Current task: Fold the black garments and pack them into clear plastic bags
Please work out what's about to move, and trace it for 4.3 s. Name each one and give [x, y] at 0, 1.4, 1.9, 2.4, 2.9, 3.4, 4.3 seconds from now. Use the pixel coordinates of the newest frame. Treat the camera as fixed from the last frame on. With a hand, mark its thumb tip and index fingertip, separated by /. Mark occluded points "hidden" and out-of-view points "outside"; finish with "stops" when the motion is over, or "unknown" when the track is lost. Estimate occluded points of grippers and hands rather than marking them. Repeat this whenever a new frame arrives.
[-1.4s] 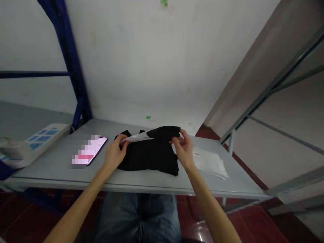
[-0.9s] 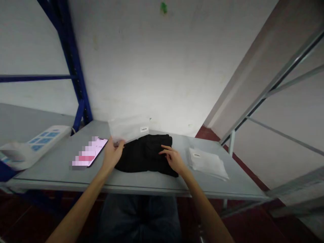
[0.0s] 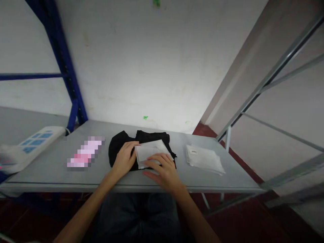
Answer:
black garment: [142, 142] [142, 142] [142, 142] [142, 142] [142, 142] [143, 147] [145, 148]
clear plastic bag: [152, 153] [159, 147] [160, 150] [210, 146] [204, 158] stops
left hand: [137, 149]/[141, 146] [143, 152]/[143, 154] [150, 160]/[152, 160] [144, 157]/[145, 157] [144, 157]/[144, 151] [144, 158]/[148, 150] [145, 156]/[145, 148]
right hand: [144, 172]/[144, 164] [183, 151]/[181, 151] [172, 157]/[164, 148] [213, 157]/[209, 147] [182, 156]/[179, 148] [157, 154]/[156, 145] [159, 153]/[161, 144]

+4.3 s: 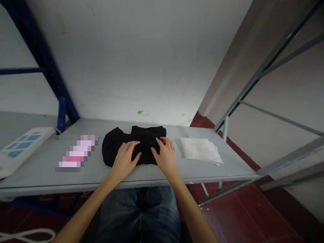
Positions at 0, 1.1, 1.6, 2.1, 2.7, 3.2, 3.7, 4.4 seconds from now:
left hand: [140, 152]/[140, 144] [135, 149]/[135, 140] [122, 139]/[109, 132] [116, 136]/[100, 127] [119, 142]/[119, 140] [116, 152]/[117, 151] [132, 146]/[131, 145] [135, 143]/[136, 142]
right hand: [154, 148]/[156, 139] [164, 150]/[166, 143] [167, 147]/[168, 140] [166, 138]/[165, 136] [168, 141]/[167, 138] [176, 157]/[171, 155] [168, 142]/[165, 142] [168, 133]/[166, 136]

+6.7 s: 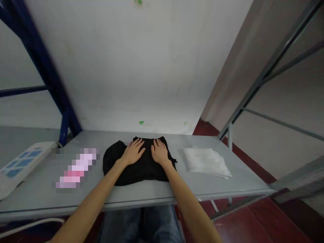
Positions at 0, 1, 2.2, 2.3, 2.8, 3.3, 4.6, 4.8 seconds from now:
left hand: [144, 149]/[145, 142] [114, 159]/[119, 153] [128, 167]/[125, 156] [129, 166]/[126, 156] [136, 155]/[133, 148] [139, 155]/[135, 145] [126, 158]/[125, 148] [126, 159]/[126, 149]
right hand: [151, 146]/[152, 140] [163, 145]/[157, 142] [149, 180]/[155, 160] [150, 180]/[156, 161] [141, 157]/[145, 147] [149, 164]/[154, 153] unknown

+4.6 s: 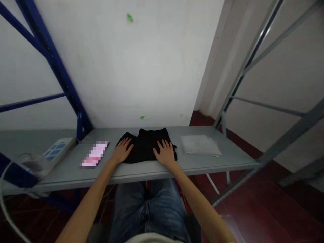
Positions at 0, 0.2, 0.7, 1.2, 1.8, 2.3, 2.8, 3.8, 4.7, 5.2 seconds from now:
left hand: [132, 145]/[130, 139] [132, 146]/[131, 139] [135, 142]/[142, 138] [143, 133]/[142, 129] [140, 128]/[142, 127] [134, 143]/[136, 138] [125, 136]/[128, 134] [124, 142]/[119, 139] [147, 130]/[141, 127] [146, 134]/[143, 133]

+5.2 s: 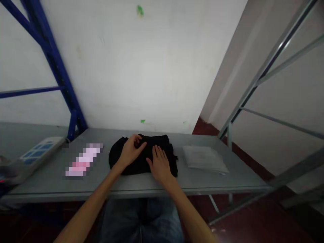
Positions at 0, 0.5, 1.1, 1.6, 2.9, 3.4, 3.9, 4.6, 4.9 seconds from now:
clear plastic bag: [205, 159] [205, 159] [205, 159] [205, 159] [174, 148] [148, 152] [144, 149] [145, 149] [138, 153]
left hand: [146, 143]/[142, 140] [137, 153]/[142, 146] [155, 159]/[155, 150] [145, 156]/[149, 153] [143, 169]/[141, 154] [134, 161]/[136, 160] [131, 158]/[132, 156] [128, 157]/[128, 151] [133, 160]/[117, 148]
right hand: [148, 158]/[152, 147] [143, 160]/[149, 150] [169, 153]/[170, 152] [160, 153]/[163, 144] [168, 156]/[165, 155] [167, 160]/[164, 157] [168, 159]/[164, 153] [168, 156]/[164, 155] [159, 161]/[154, 159]

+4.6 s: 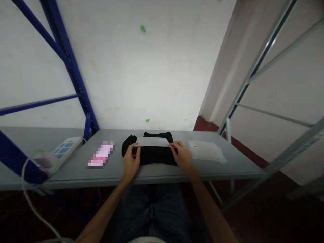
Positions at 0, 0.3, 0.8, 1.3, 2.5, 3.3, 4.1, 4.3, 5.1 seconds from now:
clear plastic bag: [153, 142] [147, 144] [146, 149] [136, 152] [154, 146] [155, 152] [154, 152] [154, 154] [146, 136]
left hand: [139, 148]/[139, 144] [144, 151]/[131, 140] [144, 154]/[145, 149] [150, 159]/[152, 156] [138, 149]/[138, 147] [155, 164]/[152, 161] [148, 161]/[149, 159] [149, 164]/[147, 163] [136, 149]/[144, 141]
right hand: [172, 147]/[169, 146] [165, 151]/[161, 150] [164, 151]/[159, 149] [154, 158]/[150, 155] [179, 142]/[173, 141] [173, 146]/[168, 144] [173, 146]/[168, 144] [173, 146]/[168, 144] [150, 146]/[149, 143]

